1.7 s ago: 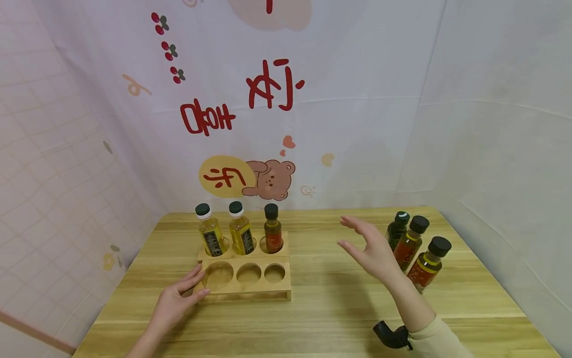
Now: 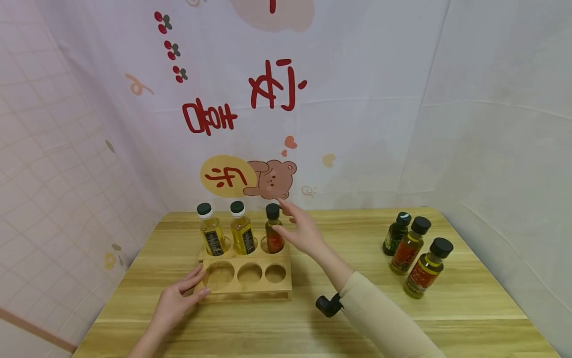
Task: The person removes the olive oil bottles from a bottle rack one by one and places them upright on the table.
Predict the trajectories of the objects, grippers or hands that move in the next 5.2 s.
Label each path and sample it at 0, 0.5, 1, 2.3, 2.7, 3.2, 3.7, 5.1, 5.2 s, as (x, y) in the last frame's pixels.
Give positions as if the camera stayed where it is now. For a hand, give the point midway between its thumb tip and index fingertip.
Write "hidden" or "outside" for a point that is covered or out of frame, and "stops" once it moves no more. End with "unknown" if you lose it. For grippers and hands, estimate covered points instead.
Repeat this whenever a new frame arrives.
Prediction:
red-label oil bottle with black cap: (274, 230) (274, 230) (274, 230) (304, 225) (330, 228) (353, 228) (367, 228) stops
right hand: (275, 213) (272, 211) (271, 211) (306, 201) (334, 205) (359, 206) (373, 205) (380, 206) (381, 207)

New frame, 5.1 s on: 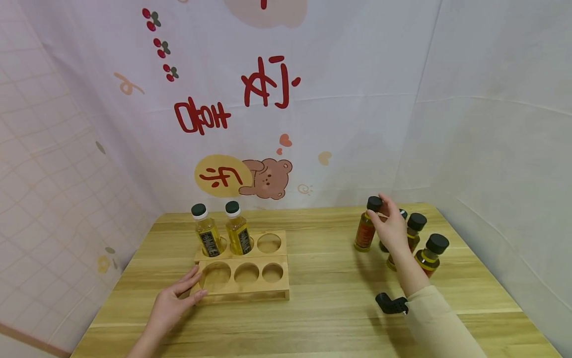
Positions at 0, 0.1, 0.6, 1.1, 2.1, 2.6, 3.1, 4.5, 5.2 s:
right hand: (376, 203) (377, 204) (372, 222) (343, 238) (261, 230) (246, 222) (237, 214) (232, 217) (240, 202)

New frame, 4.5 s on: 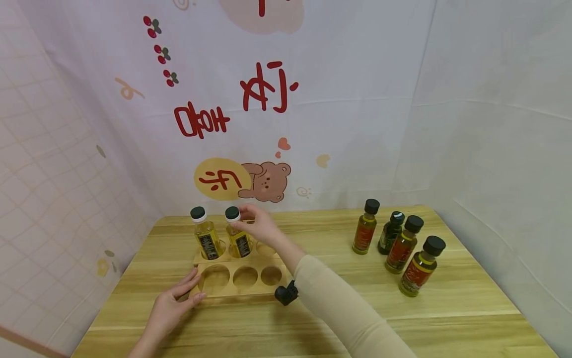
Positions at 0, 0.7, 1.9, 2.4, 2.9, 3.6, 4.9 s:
black-label yellow oil bottle with green and white cap: (238, 235) (241, 226) (326, 239) (351, 246) (368, 248) (373, 246) (373, 246)
right hand: (231, 219) (238, 205) (329, 215) (357, 222) (376, 225) (381, 225) (388, 244)

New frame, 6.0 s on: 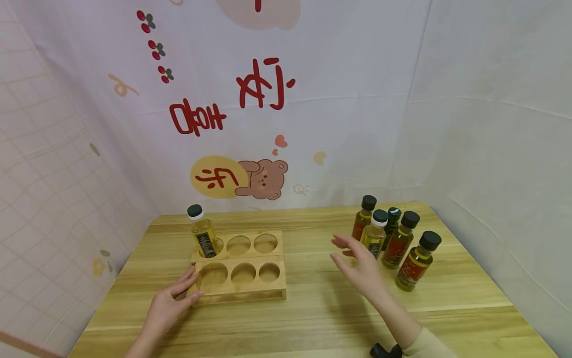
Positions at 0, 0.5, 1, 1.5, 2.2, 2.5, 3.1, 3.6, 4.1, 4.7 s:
right hand: (333, 248) (298, 253) (262, 246) (236, 235) (214, 225) (204, 220) (195, 216) (192, 218) (191, 221) (194, 225)

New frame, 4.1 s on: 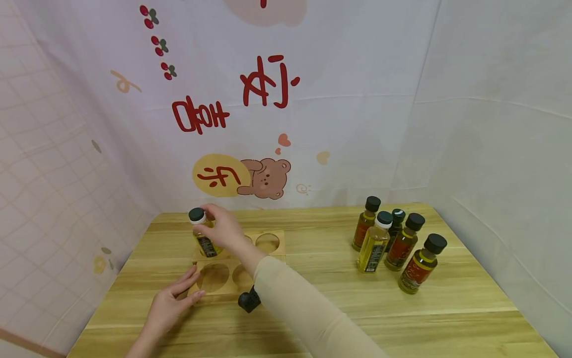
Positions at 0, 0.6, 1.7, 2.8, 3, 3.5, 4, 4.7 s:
black-label yellow oil bottle with green and white cap: (205, 235) (205, 237) (241, 231) (338, 252) (351, 259) (375, 264) (385, 265) (387, 266)
right hand: (193, 220) (196, 224) (233, 209) (343, 231) (357, 238) (385, 243) (395, 244) (398, 243)

